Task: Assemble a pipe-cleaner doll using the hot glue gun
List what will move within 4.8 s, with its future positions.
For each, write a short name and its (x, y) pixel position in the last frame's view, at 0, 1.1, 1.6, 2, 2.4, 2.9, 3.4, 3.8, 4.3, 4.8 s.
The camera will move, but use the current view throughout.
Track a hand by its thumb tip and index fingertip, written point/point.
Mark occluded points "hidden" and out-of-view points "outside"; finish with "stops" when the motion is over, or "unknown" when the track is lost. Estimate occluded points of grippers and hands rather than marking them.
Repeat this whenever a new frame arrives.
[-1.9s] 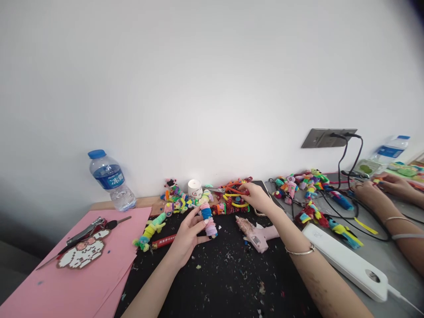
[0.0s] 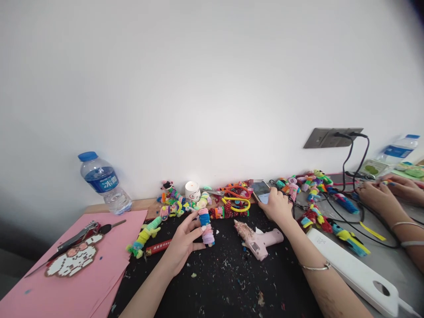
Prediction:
pink, blue and purple pipe-cleaner doll: (206, 226) (206, 225) (216, 235) stops
black smartphone in a cream case: (263, 193) (269, 201) stops
left hand: (205, 225)/(200, 208) (205, 224)/(200, 206) (216, 234)/(213, 214) (217, 235)/(213, 215) (216, 234)/(212, 213) (217, 235)/(215, 215) stops
right hand: (261, 201)/(270, 192) (276, 251)/(254, 232) (249, 259)/(231, 236) (236, 261)/(219, 237) (235, 259)/(220, 235) (235, 261)/(220, 235) (235, 259)/(220, 233) (236, 262)/(219, 235) stops

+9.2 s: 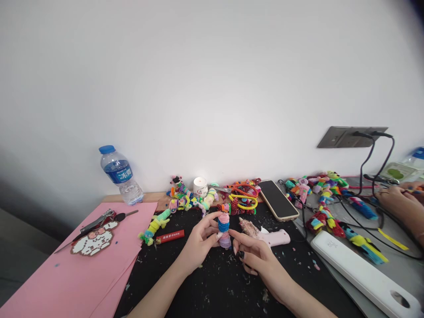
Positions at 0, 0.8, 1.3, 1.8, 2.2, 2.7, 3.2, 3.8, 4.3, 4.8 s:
pink, blue and purple pipe-cleaner doll: (224, 231) (222, 228) (215, 219) (210, 217) (208, 216) (206, 212) (214, 219) (225, 226) stops
pink hot glue gun: (264, 237) (264, 237) (264, 237) (264, 237) (264, 237) (259, 240) (261, 235) (250, 239) stops
left hand: (224, 232)/(224, 215) (220, 228)/(218, 209) (212, 219)/(206, 200) (208, 217)/(202, 200) (207, 216)/(201, 199) (208, 217)/(197, 198) (216, 223)/(207, 202) (225, 236)/(221, 214) stops
right hand: (237, 252)/(227, 232) (241, 251)/(229, 228) (261, 234)/(250, 219) (267, 230)/(255, 214) (275, 236)/(257, 215) (280, 247)/(257, 230) (256, 237)/(261, 241) (247, 243)/(253, 246) (248, 244)/(254, 247) (250, 242)/(258, 246)

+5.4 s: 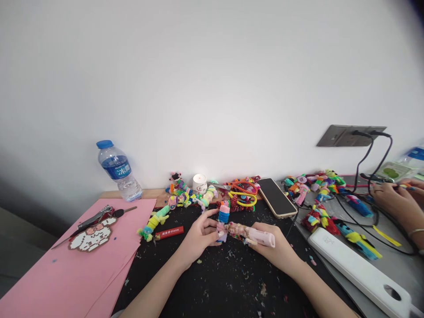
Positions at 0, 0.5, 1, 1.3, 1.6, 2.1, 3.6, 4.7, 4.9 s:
left hand: (224, 231)/(220, 211) (224, 230)/(219, 211) (222, 228)/(220, 211) (223, 229)/(220, 212) (224, 231)/(220, 212) (223, 229)/(219, 212) (219, 224)/(216, 222) (222, 229)/(215, 228) (223, 228)/(215, 228)

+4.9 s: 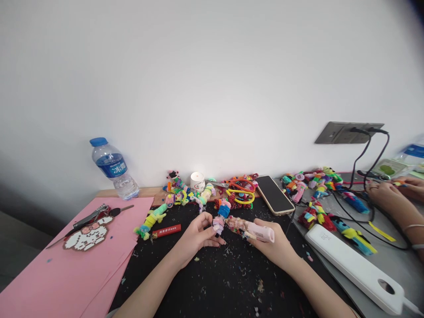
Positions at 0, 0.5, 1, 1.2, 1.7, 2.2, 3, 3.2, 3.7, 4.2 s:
left hand: (220, 225)/(212, 226) (219, 224)/(211, 224) (216, 222)/(211, 223) (215, 220)/(211, 221) (213, 219)/(211, 220) (213, 219)/(212, 219) (218, 225)/(212, 224) (219, 225)/(211, 223) (222, 231)/(213, 225) (219, 226)/(214, 224)

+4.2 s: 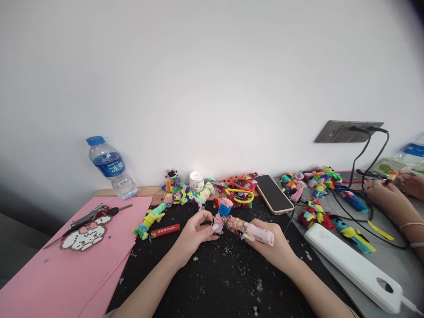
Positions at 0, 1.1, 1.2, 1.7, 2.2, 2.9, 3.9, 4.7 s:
left hand: (217, 225)/(212, 223) (217, 230)/(213, 229) (216, 230)/(213, 229) (214, 227)/(211, 227) (213, 225)/(207, 225) (213, 228)/(213, 229) (210, 228)/(213, 230) (209, 230)/(215, 233)

